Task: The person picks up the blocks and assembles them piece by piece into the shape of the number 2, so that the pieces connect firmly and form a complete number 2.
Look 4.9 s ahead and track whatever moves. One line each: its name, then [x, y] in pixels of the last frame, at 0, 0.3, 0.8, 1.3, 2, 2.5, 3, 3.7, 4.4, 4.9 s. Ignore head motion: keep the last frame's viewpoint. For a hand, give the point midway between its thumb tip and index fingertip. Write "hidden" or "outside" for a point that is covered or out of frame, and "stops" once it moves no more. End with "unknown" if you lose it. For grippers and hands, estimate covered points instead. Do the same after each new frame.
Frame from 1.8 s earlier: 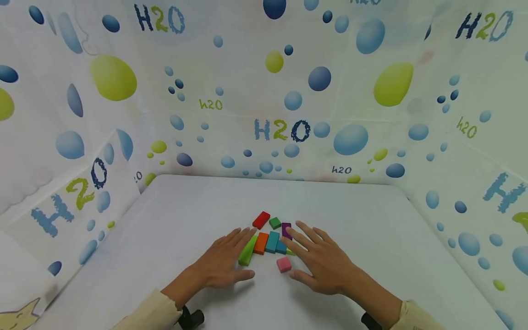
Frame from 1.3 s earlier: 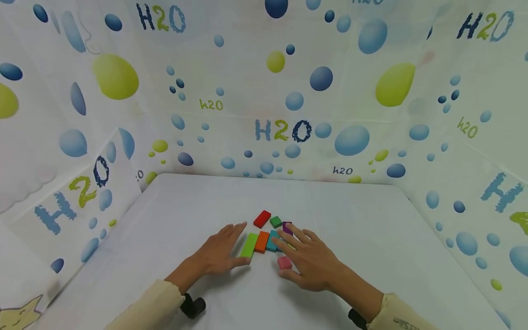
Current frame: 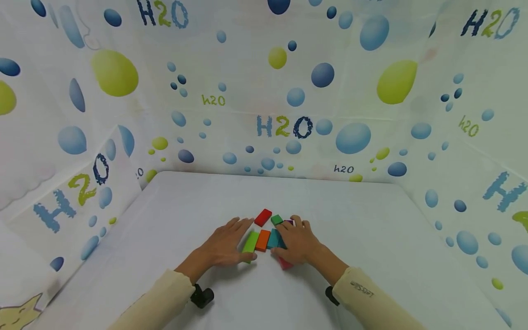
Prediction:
teal rectangular block: [273, 238] [273, 238] [273, 240] [279, 243] [292, 262] [294, 270] [294, 276] [294, 278] stops
left hand: [248, 238] [247, 239] [243, 240] [248, 247] [255, 259] [256, 264] [257, 266] unknown
right hand: [267, 239] [267, 239] [267, 239] [272, 243] [284, 262] [286, 273] [287, 280] [285, 277] [291, 277] [291, 281]

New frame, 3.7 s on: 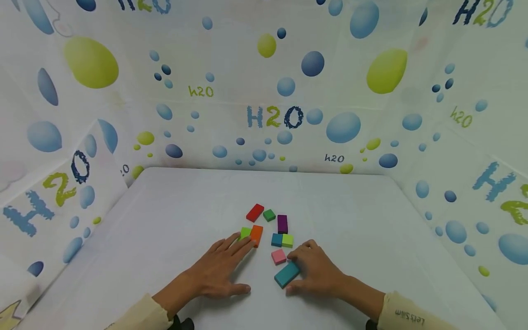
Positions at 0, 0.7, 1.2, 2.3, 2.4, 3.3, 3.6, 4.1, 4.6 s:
long lime green block: [245, 234] [245, 234] [245, 234] [245, 234] [245, 234] [242, 242] [242, 241] [242, 241] [241, 250]
right hand: [278, 272] [283, 272] [284, 276] [278, 269] [277, 267] [263, 250] stops

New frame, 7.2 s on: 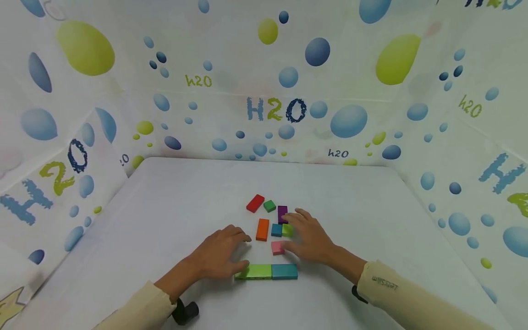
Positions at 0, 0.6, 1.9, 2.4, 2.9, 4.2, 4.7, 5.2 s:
orange rectangular block: [262, 229] [262, 229] [257, 233] [256, 234] [251, 246] [247, 254] stops
left hand: [244, 252] [240, 234] [234, 230] [232, 231] [235, 239] [235, 257] [235, 257] [240, 263]
right hand: [274, 230] [258, 229] [255, 232] [254, 235] [249, 245] [243, 253] [245, 253] [251, 241]

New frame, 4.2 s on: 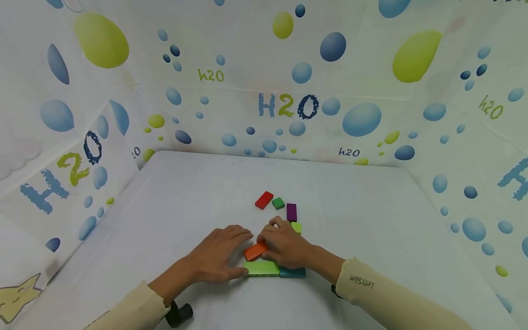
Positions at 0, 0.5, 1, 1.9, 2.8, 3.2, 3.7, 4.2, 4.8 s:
purple rectangular block: [291, 212] [291, 212] [291, 212] [292, 214] [290, 218] [288, 216] [274, 221] [264, 228] [268, 235]
left hand: [244, 253] [244, 254] [249, 260] [256, 272] [254, 273] stops
right hand: [252, 249] [254, 249] [261, 238] [286, 216] [286, 216] [283, 216] [270, 221] [261, 228] [264, 234]

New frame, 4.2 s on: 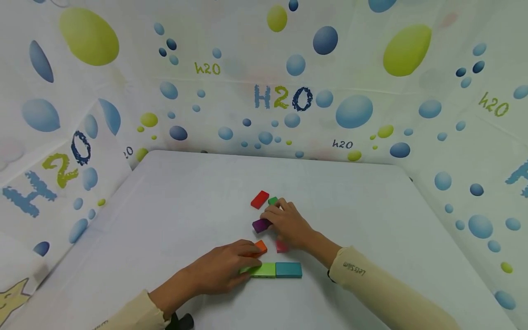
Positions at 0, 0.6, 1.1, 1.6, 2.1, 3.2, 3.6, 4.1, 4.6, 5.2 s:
purple rectangular block: [262, 225] [265, 231] [268, 238] [270, 240] [271, 240] [274, 234] stops
right hand: [259, 224] [262, 231] [264, 236] [266, 238] [266, 239] [268, 230] [274, 234] [276, 243] stops

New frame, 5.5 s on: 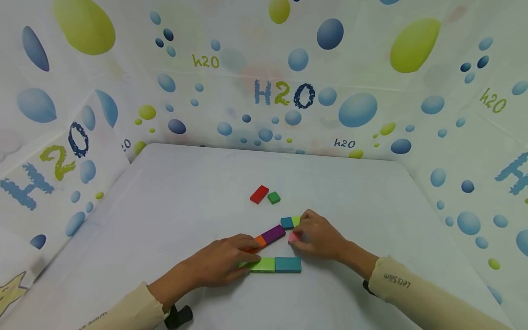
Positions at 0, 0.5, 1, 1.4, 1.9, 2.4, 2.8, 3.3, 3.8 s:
pink square block: [294, 237] [294, 233] [291, 227] [289, 225] stops
blue square block: [287, 223] [287, 223] [284, 218] [282, 216] stops
small lime green square block: [296, 221] [296, 221] [294, 215] stops
right hand: [285, 238] [285, 234] [283, 229] [281, 226] [279, 223] [277, 215] [278, 210] [285, 208] [291, 211]

